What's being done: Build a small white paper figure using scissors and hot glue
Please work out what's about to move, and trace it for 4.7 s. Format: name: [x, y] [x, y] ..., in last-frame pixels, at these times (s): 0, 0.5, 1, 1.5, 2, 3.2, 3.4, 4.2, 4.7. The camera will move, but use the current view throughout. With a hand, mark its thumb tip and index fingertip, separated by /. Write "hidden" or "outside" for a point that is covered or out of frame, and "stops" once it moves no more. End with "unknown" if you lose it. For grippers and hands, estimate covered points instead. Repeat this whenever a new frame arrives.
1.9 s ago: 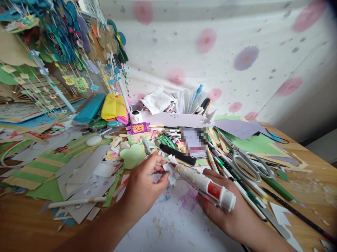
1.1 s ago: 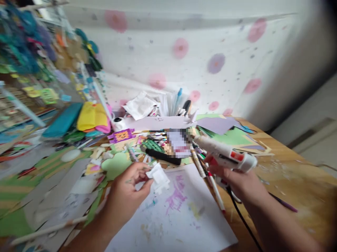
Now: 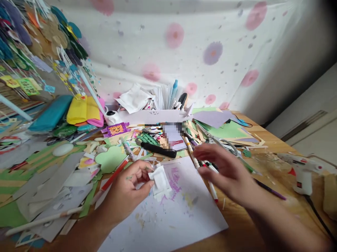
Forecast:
small white paper figure: [160, 182] [160, 185] [161, 187] [163, 187] [163, 189] [164, 195] [165, 197] [161, 191] [155, 186]
left hand: [153, 180]/[152, 173] [152, 183]/[156, 178] [153, 185]/[159, 178] [153, 185]/[162, 181] [153, 186]/[160, 184] [157, 183]/[155, 183] [157, 182]/[154, 183] [154, 175]/[151, 177] [156, 170]/[152, 177]
right hand: [204, 168]/[201, 155] [165, 181]/[160, 172] [166, 182]/[164, 177] [167, 184]/[168, 178] [167, 183]/[164, 179] [162, 182]/[163, 176] [161, 183]/[162, 177] [162, 175]/[165, 168] [161, 176]/[163, 168]

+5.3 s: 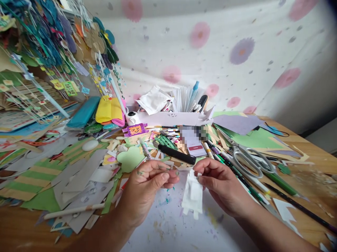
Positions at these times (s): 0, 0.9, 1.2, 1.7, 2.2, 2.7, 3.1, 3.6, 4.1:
small white paper figure: [193, 194] [191, 194] [191, 194] [191, 192] [179, 180] [178, 184] [179, 187] [183, 183] [181, 182]
left hand: [171, 172]/[167, 169] [166, 170]/[165, 166] [165, 169]/[165, 165] [163, 167]/[162, 165] [183, 186]/[183, 185] [183, 185]/[184, 188] [185, 191]/[189, 182] [162, 173]/[163, 174] [179, 185]/[185, 182]
right hand: [197, 178]/[197, 173] [196, 177]/[196, 173] [196, 179]/[196, 174] [197, 177]/[196, 170] [196, 174]/[192, 167] [191, 182]/[193, 186] [193, 188]/[191, 191] [197, 183]/[198, 187] [191, 191]/[191, 178]

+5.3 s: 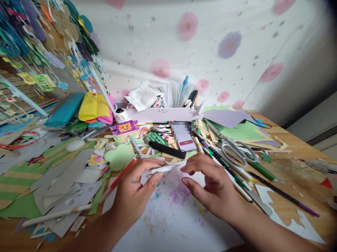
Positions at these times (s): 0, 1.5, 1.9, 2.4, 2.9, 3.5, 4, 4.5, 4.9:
small white paper figure: [166, 169] [172, 182] [168, 176] [168, 173] [169, 170] [171, 170] [166, 171] [164, 169] [167, 169]
left hand: [159, 172]/[163, 168] [166, 175]/[159, 166] [163, 174]/[166, 179] [167, 178]/[166, 188] [164, 180]/[169, 187] [167, 183]/[171, 187] [160, 177]/[164, 179] [158, 173]/[163, 178] [158, 176]/[164, 182]
right hand: [184, 179]/[182, 177] [178, 196]/[176, 183] [173, 193]/[166, 171] [171, 190]/[167, 170] [172, 181]/[175, 177] [171, 179]/[174, 176] [170, 182]/[161, 175] [168, 185]/[159, 173] [168, 179]/[169, 179]

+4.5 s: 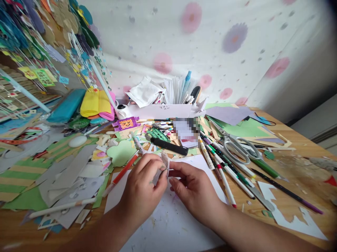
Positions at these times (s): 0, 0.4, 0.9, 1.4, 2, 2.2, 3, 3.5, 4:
small white paper figure: [166, 165] [169, 165] [170, 165] [170, 166] [169, 168] [170, 166] [168, 169] [165, 175] [167, 165]
left hand: [160, 169]/[166, 173] [160, 171]/[166, 177] [162, 172]/[165, 177] [166, 167]/[168, 175] [162, 170]/[165, 177] [166, 169]/[166, 176] [170, 174]/[172, 173] [166, 176]/[167, 181] [165, 168]/[162, 163]
right hand: [170, 180]/[161, 168] [171, 175]/[172, 174] [173, 173]/[174, 177] [174, 172]/[173, 182] [174, 174]/[170, 179] [176, 173]/[173, 178] [186, 172]/[182, 172] [181, 174]/[177, 179] [241, 164]/[233, 167]

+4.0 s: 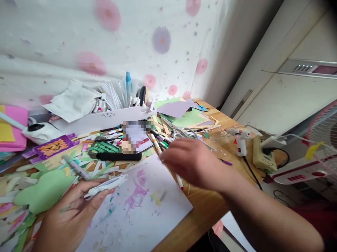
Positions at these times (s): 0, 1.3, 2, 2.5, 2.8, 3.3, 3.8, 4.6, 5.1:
small white paper figure: [107, 186] [57, 179] [123, 204] stops
long pale paper strip: hidden [117, 170] [126, 166] [115, 180] [105, 188] [40, 221] stops
short white paper strip: hidden hidden hidden hidden hidden [131, 169] [125, 174] [121, 176] [113, 180]
left hand: [106, 190]/[104, 185] [59, 183]/[55, 182] [111, 195]/[114, 186] [99, 187]/[100, 193] [80, 210]/[75, 220] [23, 207]/[28, 193] [126, 173]/[130, 167] [122, 178]/[126, 182] [126, 174]/[120, 179]
right hand: [165, 161]/[163, 165] [130, 168]/[129, 173] [130, 164]/[134, 163] [135, 176]/[134, 177] [136, 171]/[136, 176] [141, 162]/[134, 166] [126, 173]/[131, 176] [126, 176]/[119, 168] [114, 185]/[117, 182]

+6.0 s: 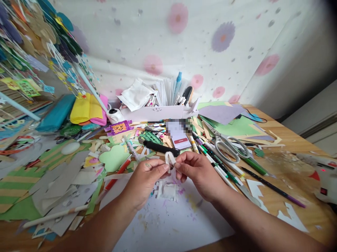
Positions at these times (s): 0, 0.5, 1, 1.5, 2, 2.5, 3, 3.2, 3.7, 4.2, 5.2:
short white paper strip: [170, 157] [166, 160] [164, 160] [162, 160] [164, 160] [167, 178] [167, 174] [168, 163] [153, 151] [129, 148] [130, 149]
gray-handled scissors: [227, 146] [227, 146] [227, 146] [227, 146] [227, 146] [227, 146] [227, 146] [227, 146] [222, 138] [177, 180] [176, 184]
left hand: [171, 164]/[173, 171] [168, 161]/[171, 167] [168, 162]/[166, 168] [166, 160]/[164, 166] [167, 161]/[166, 165] [172, 174]/[168, 178] [170, 170]/[168, 175] [163, 161]/[160, 165] [151, 148]/[145, 152] [129, 140]/[126, 147] [131, 143]/[128, 150]
right hand: [173, 163]/[177, 167] [167, 166]/[173, 172] [168, 166]/[173, 171] [167, 169]/[173, 174] [163, 171]/[169, 173] [166, 182]/[175, 187] [170, 178]/[172, 186] [189, 158]/[188, 161] [228, 145]/[227, 134] [180, 193]/[173, 175] [175, 197]/[170, 177]

